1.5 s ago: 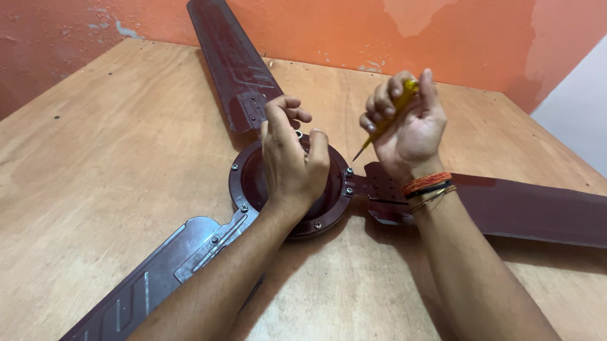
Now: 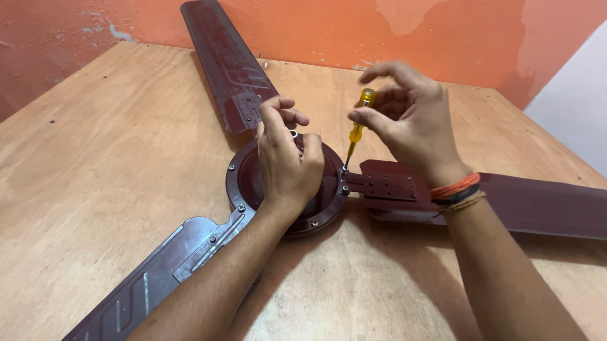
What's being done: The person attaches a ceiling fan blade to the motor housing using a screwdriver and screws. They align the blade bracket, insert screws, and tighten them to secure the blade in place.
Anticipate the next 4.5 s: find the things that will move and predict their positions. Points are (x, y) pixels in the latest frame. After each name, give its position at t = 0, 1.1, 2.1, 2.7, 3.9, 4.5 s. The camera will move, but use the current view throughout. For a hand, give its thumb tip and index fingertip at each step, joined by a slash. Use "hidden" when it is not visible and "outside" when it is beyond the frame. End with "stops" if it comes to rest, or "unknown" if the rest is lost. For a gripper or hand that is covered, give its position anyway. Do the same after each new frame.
right hand: (353, 113)/(358, 87) (344, 118)/(355, 81) (341, 118)/(347, 83) (346, 116)/(368, 87) (353, 112)/(355, 86) (345, 114)/(342, 87)

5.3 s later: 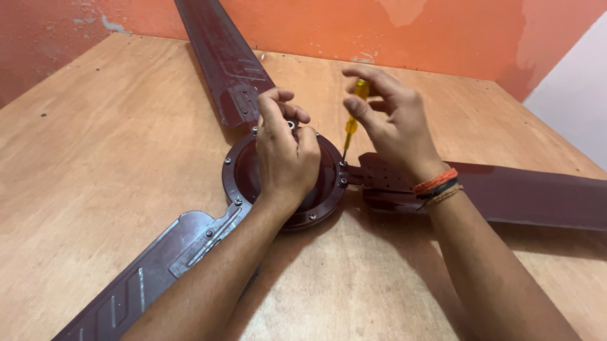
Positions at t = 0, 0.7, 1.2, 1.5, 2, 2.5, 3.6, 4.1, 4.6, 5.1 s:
yellow screwdriver: (353, 120) (349, 124) (346, 123) (353, 123) (349, 121) (357, 126) (350, 125) (339, 122) (357, 123) (359, 125)
left hand: (297, 129)/(287, 96) (298, 128)/(289, 98) (298, 127)/(289, 98) (300, 125)/(292, 99) (303, 122)/(299, 107) (303, 124)/(302, 109) (306, 128)/(307, 119) (305, 127)/(304, 129) (305, 121)/(310, 126) (304, 121)/(310, 127)
right hand: (347, 100)/(348, 73) (346, 104)/(353, 94) (348, 100)/(336, 82) (357, 101)/(349, 87) (343, 97)/(349, 84) (364, 56)/(373, 103) (370, 69)/(359, 97) (331, 90)/(343, 126) (365, 79)/(366, 117) (379, 78)/(368, 111)

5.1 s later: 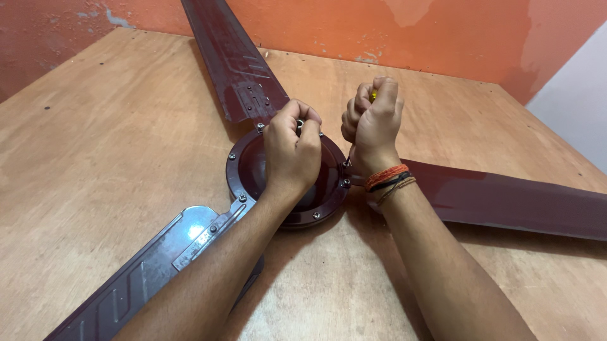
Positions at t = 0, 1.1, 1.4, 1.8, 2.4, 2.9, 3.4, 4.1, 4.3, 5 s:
yellow screwdriver: (363, 123) (360, 115) (360, 116) (362, 116) (371, 128) (370, 129) (370, 129) (367, 141) (360, 146) (357, 132)
right hand: (384, 76)/(373, 109) (364, 66)/(358, 101) (372, 61)/(360, 93) (380, 56)/(363, 96) (393, 67)/(382, 108) (393, 74)/(379, 111) (390, 76)/(376, 110) (383, 83)/(388, 114) (366, 89)/(361, 108) (337, 117)/(358, 99)

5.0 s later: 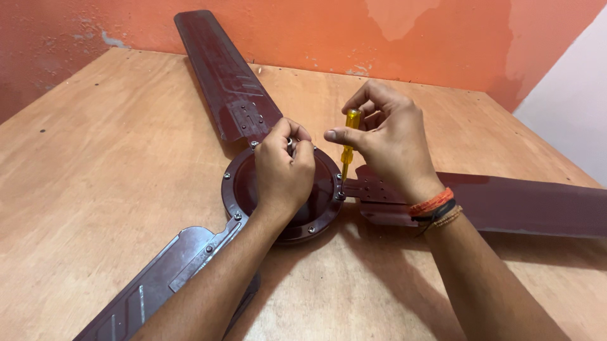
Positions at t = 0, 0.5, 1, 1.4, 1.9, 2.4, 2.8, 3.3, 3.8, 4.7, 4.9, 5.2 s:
left hand: (301, 139)/(304, 143) (301, 140)/(305, 143) (301, 142)/(304, 144) (300, 142)/(304, 145) (300, 142)/(304, 144) (305, 142)/(302, 135) (498, 332)/(480, 293) (504, 315)/(478, 290) (342, 144)/(299, 115) (316, 158)/(293, 130) (318, 160)/(297, 129) (319, 162)/(300, 130)
right hand: (328, 134)/(348, 116) (342, 137)/(326, 113) (340, 133)/(326, 111) (347, 130)/(333, 109) (339, 132)/(334, 115) (343, 127)/(343, 115) (351, 127)/(349, 112) (345, 125)/(343, 108) (348, 127)/(341, 111) (337, 129)/(334, 112) (341, 124)/(333, 106) (343, 122)/(338, 101)

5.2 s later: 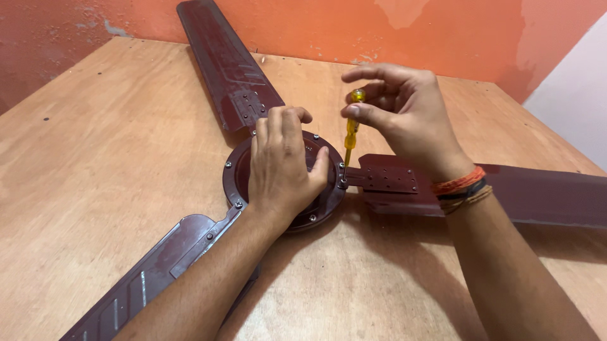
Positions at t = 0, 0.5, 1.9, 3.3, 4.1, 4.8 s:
yellow screwdriver: (352, 134) (352, 135) (356, 130) (372, 115) (362, 120) (358, 125)
silver screw: (343, 182) (343, 182) (346, 180) hidden (340, 273) (340, 273)
left hand: (323, 151)/(305, 118) (320, 151)/(297, 108) (334, 182)/(330, 167) (340, 268)/(339, 246) (315, 142)/(299, 113) (317, 146)/(301, 114)
right hand: (349, 109)/(344, 88) (346, 113)/(344, 91) (356, 112)/(345, 88) (383, 87)/(379, 65) (369, 99)/(368, 77) (351, 100)/(360, 91)

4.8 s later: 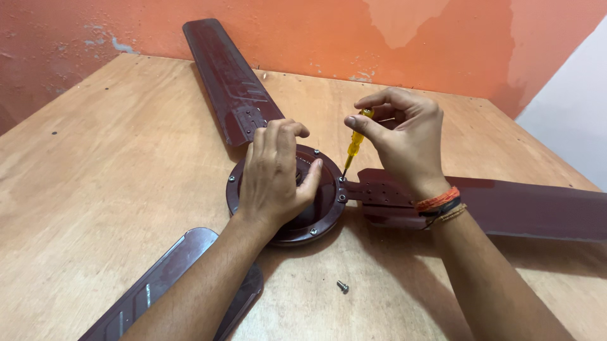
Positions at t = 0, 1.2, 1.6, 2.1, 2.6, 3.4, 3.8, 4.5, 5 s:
maroon fan blade: (495, 207) (495, 207) (495, 207) (490, 217) (494, 215) (499, 235) (498, 235) (501, 242) (502, 245)
right hand: (349, 119)/(357, 110) (367, 98)/(354, 121) (354, 100)/(349, 114) (369, 88)/(373, 124) (337, 104)/(353, 109) (351, 113)/(343, 99) (347, 112)/(353, 102) (346, 118)/(350, 102) (342, 122)/(339, 98)

